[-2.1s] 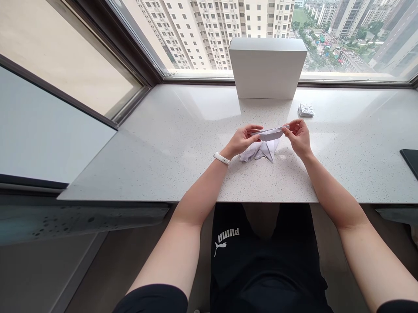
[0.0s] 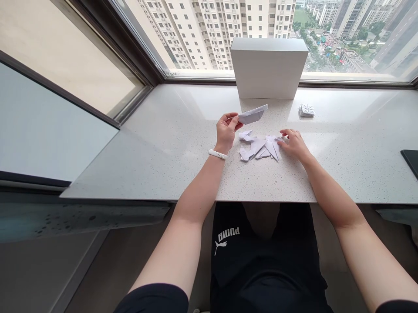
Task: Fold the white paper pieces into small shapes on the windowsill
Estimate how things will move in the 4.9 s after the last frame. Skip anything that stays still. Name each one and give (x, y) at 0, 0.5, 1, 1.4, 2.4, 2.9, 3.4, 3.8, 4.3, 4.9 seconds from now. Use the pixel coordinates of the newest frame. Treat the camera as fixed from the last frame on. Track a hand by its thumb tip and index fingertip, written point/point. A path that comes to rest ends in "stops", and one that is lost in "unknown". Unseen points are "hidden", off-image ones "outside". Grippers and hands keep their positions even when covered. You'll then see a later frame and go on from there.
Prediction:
white paper boat: (253, 115) (253, 116) (253, 115) (254, 116) (255, 118) (258, 120) (271, 128) stops
white paper boat: hidden hidden (263, 148) (263, 148) (269, 146) (272, 134) stops
white paper heart: (273, 147) (272, 147) (278, 129) (272, 131) (274, 133) stops
left hand: (241, 113)/(237, 115) (241, 114)/(238, 116) (241, 113)/(237, 115) (242, 114)/(238, 116) (242, 117)/(239, 117) (246, 118)/(243, 119) (261, 124)/(256, 126) (262, 126)/(258, 126) (264, 130)/(262, 125) (263, 131)/(261, 127)
right hand: (276, 141)/(276, 134) (274, 140)/(277, 141) (283, 124)/(286, 127) (275, 136)/(274, 135) (279, 140)/(286, 137) (284, 128)/(290, 126) (284, 124)/(292, 126) (285, 123)/(292, 126) (281, 128)/(289, 126) (283, 125)/(288, 126)

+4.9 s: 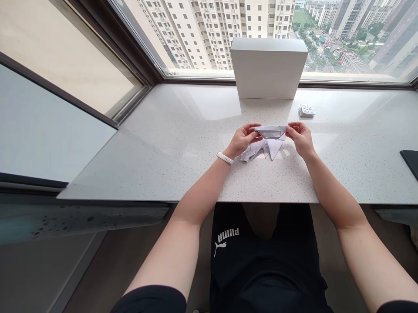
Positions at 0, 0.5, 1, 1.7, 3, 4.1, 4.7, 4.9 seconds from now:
white paper boat: (271, 131) (272, 132) (271, 132) (296, 119) (328, 112) stops
white paper heart: (256, 149) (256, 149) (256, 149) (256, 149) (256, 149) (256, 149) (255, 138) (249, 126)
left hand: (264, 131)/(261, 127) (263, 129)/(261, 129) (262, 128)/(259, 128) (257, 126)/(255, 128) (252, 128)/(250, 129) (254, 133)/(254, 132) (257, 135)/(250, 140) (250, 121)/(251, 125)
right hand: (283, 126)/(288, 126) (282, 126)/(288, 126) (282, 125)/(288, 128) (310, 111)/(317, 116) (343, 115)/(347, 107) (277, 141)/(275, 127) (275, 137)/(272, 132) (276, 135)/(274, 129)

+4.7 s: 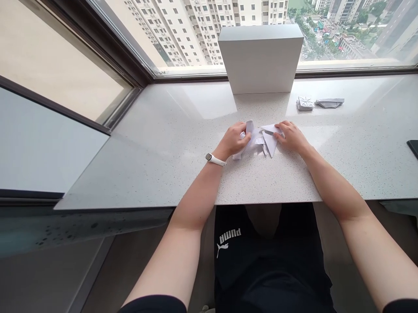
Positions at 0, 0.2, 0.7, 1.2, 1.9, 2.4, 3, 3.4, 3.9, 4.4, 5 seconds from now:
white paper heart: (271, 130) (273, 126) (268, 123) (260, 133) (257, 125) (249, 120) (255, 126) (260, 129) (262, 131) (265, 133) (264, 126)
white paper heart: (251, 136) (244, 124) (248, 125) (255, 127) (247, 122) (239, 118) hidden hidden hidden hidden hidden
white paper heart: (270, 144) (270, 144) (270, 144) (270, 144) (270, 144) (270, 144) (266, 132) (266, 136) hidden hidden hidden
left hand: (253, 133)/(246, 138) (245, 118)/(246, 122) (249, 120)/(249, 122) (260, 131)/(261, 132) (259, 128)/(255, 126) (252, 121)/(248, 122) (266, 130)/(259, 125) (271, 133)/(265, 131) (272, 134)/(269, 134) (273, 144)/(270, 138) (264, 132)/(263, 128)
right hand: (273, 133)/(270, 128) (274, 131)/(272, 124) (272, 129)/(266, 115) (270, 136)/(257, 129) (271, 132)/(266, 121) (274, 140)/(275, 136) (268, 126)/(273, 122) (267, 127)/(270, 123) (261, 134)/(265, 129) (265, 130)/(267, 127) (273, 122)/(278, 115)

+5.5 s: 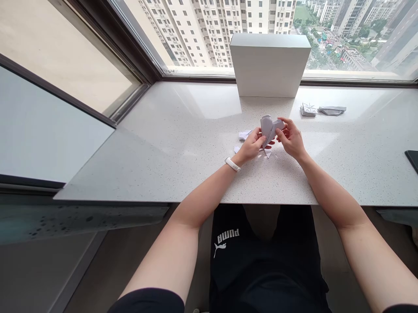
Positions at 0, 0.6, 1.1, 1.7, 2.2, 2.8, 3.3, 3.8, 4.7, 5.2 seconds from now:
white paper heart: (270, 129) (272, 131) (272, 131) (269, 129) (294, 116) (308, 125) stops
left hand: (269, 135)/(268, 133) (270, 135)/(269, 135) (269, 136)/(268, 137) (268, 133)/(267, 132) (268, 132)/(265, 133) (265, 129)/(263, 130) (266, 132)/(265, 131) (264, 131)/(264, 130) (240, 128)/(241, 129) (247, 137)/(242, 134)
right hand: (273, 129)/(274, 118) (271, 132)/(271, 122) (270, 132)/(269, 129) (272, 130)/(273, 127) (291, 117)/(294, 118) (312, 126)/(316, 122) (314, 126)/(317, 123) (315, 125)/(317, 125) (264, 148)/(258, 140) (265, 148)/(265, 143)

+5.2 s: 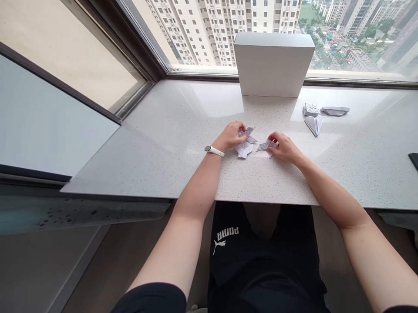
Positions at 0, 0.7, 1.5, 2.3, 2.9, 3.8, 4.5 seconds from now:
white paper butterfly: (248, 135) (259, 123) (267, 127) (256, 121) (259, 124) (271, 133) (270, 133)
white paper butterfly: (266, 146) (267, 128) (267, 128) hidden hidden hidden hidden
white paper butterfly: (244, 150) (244, 150) (244, 150) (253, 160) (265, 136) (271, 135) hidden
left hand: (248, 136)/(244, 133) (260, 124)/(256, 128) (270, 129)/(264, 133) (260, 121)/(255, 125) (262, 126)/(259, 128) (270, 139)/(268, 136) (271, 136)/(268, 136)
right hand: (266, 148)/(266, 142) (273, 128)/(279, 131) (268, 130)/(274, 136) (254, 166)/(256, 158) (266, 141)/(269, 138) (271, 131)/(277, 133) (271, 134)/(273, 118)

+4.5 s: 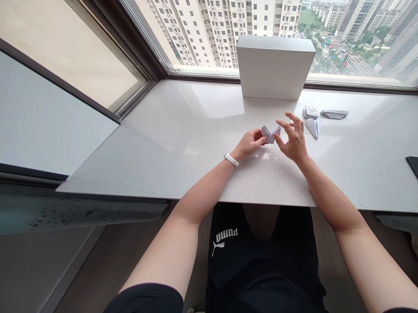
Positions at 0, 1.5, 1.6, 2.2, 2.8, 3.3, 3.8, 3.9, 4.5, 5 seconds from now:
white paper butterfly: (271, 135) (270, 134) (270, 133) (268, 130) (267, 136) (320, 110) (336, 130) stops
left hand: (272, 137)/(268, 137) (271, 135)/(267, 136) (270, 135)/(267, 135) (270, 132)/(266, 133) (268, 136)/(267, 136) (269, 130)/(264, 139) (267, 131)/(261, 139) (267, 131)/(261, 139) (266, 132)/(261, 138) (253, 127)/(249, 130)
right hand: (271, 135)/(273, 120) (273, 129)/(277, 132) (273, 129)/(277, 131) (268, 134)/(273, 136) (271, 138)/(269, 136) (323, 109)/(324, 111) (340, 129)/(339, 128) (339, 129)/(338, 128) (339, 129)/(338, 129) (343, 127)/(340, 128)

